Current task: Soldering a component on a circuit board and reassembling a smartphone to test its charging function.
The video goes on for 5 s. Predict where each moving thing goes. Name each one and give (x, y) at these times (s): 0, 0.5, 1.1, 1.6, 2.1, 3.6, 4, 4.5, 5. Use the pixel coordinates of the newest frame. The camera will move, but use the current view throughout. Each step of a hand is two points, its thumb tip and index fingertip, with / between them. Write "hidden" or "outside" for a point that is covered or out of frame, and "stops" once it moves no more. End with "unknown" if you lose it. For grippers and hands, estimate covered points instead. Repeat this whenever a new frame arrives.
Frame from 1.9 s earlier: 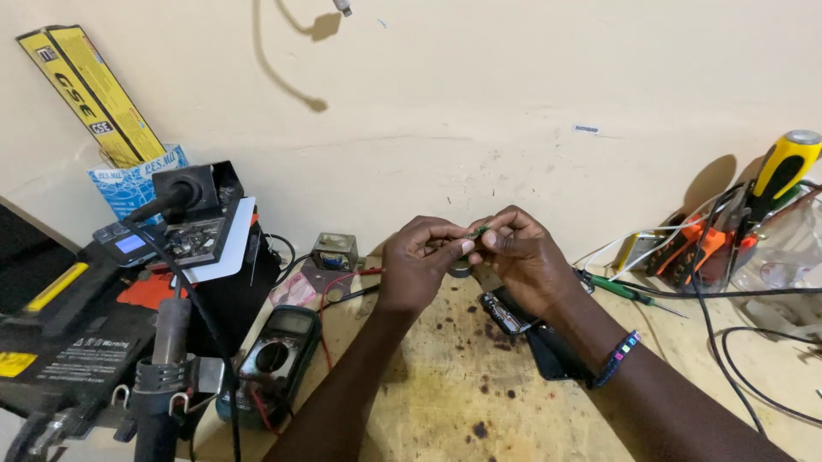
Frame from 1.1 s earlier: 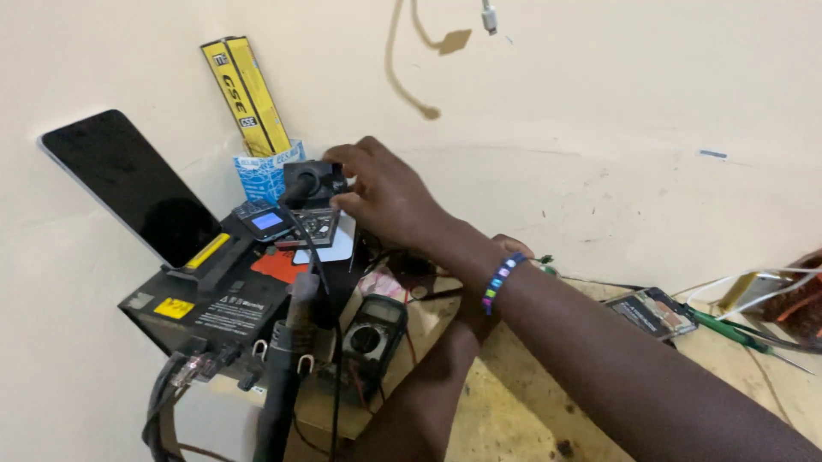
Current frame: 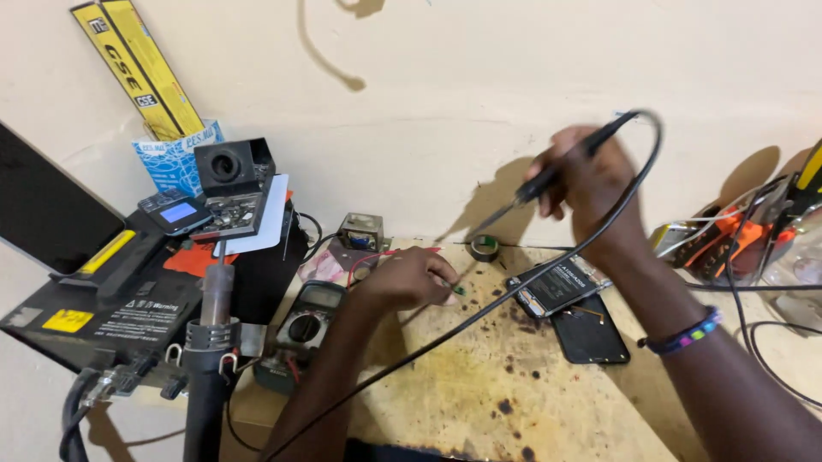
small green circuit board: (453, 289) (453, 293) (475, 296) (461, 288) stops
black corded soldering iron: (530, 190) (509, 239) (514, 241) (505, 236) (524, 237) (511, 250) stops
left hand: (450, 296)/(458, 285) (439, 290)/(448, 282) (470, 296)/(444, 293) (445, 287)/(447, 279) stops
right hand: (558, 137)/(557, 134) (504, 226)/(512, 206) (516, 221)/(521, 211) (510, 220)/(515, 221) (508, 236)/(516, 230) (501, 252)/(502, 250) stops

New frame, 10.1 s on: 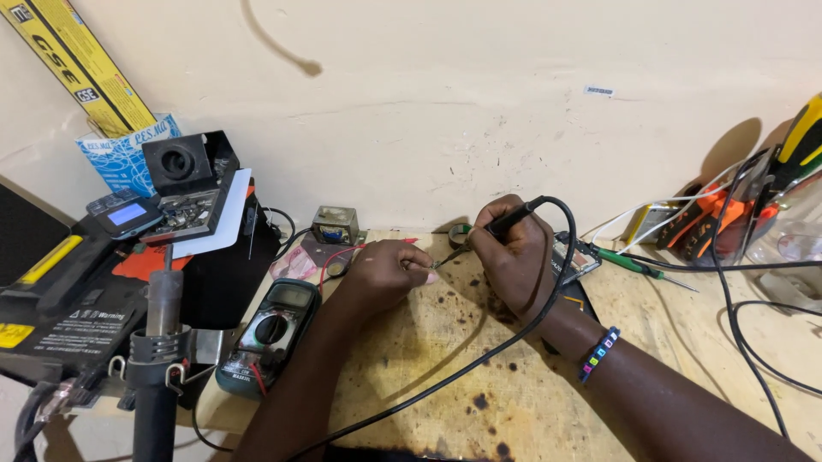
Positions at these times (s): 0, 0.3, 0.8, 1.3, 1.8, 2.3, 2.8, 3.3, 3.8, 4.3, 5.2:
right hand: (478, 226)/(482, 229) (474, 227)/(476, 232) (469, 227)/(472, 233) (466, 229)/(469, 235) (467, 228)/(470, 234) (465, 229)/(469, 235) (461, 231)/(466, 237) (465, 228)/(470, 235) (461, 227)/(466, 236) stops

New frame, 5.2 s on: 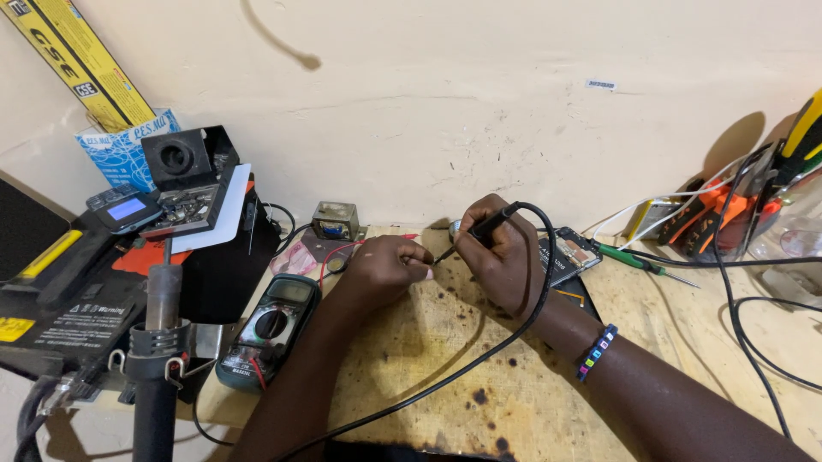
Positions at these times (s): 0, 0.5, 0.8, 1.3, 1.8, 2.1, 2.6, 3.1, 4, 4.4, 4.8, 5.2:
small green circuit board: (429, 266) (428, 265) (429, 265) (429, 266) (430, 265) (430, 265) (429, 267) (430, 259) (442, 243) (448, 252) (447, 259) (447, 261)
black corded soldering iron: (478, 231) (477, 231) (477, 230) (478, 231) (482, 229) (481, 229) (484, 228) (505, 213) (499, 214) stops
left hand: (426, 273)/(434, 264) (426, 273)/(433, 264) (426, 271)/(435, 264) (426, 274)/(433, 267) (425, 272)/(432, 263) (426, 272)/(433, 265) (422, 273)/(431, 266) (425, 272)/(433, 257) (436, 250)/(442, 222) (437, 261)/(450, 233) stops
right hand: (459, 226)/(464, 232) (458, 229)/(463, 235) (459, 227)/(463, 233) (460, 226)/(464, 233) (465, 220)/(470, 227) (464, 221)/(469, 229) (463, 224)/(471, 228) (490, 206)/(494, 215) (484, 208)/(488, 216) stops

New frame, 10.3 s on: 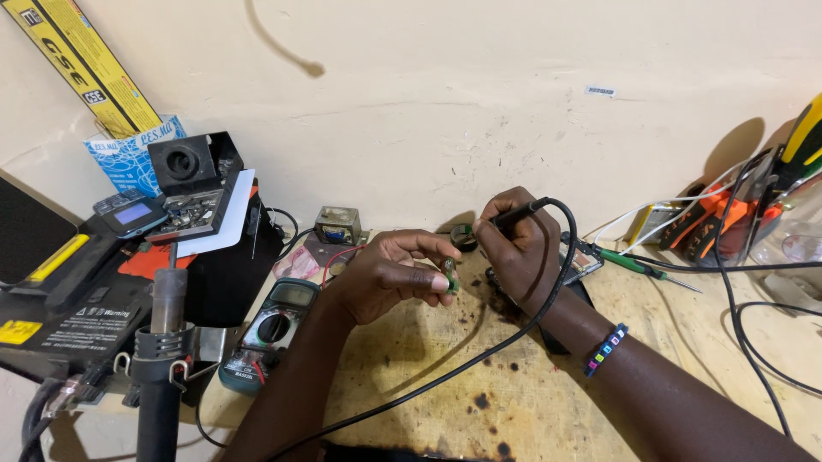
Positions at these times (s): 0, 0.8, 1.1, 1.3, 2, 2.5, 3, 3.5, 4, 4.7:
small green circuit board: (451, 275) (421, 254) stops
black corded soldering iron: (498, 221) (484, 220) (473, 230) (471, 233) (467, 238) stops
left hand: (444, 284)/(454, 256) (421, 255)/(415, 241) stops
right hand: (485, 214)/(490, 222) (469, 222)/(478, 217) (458, 231)/(464, 227) (457, 238)/(462, 234) stops

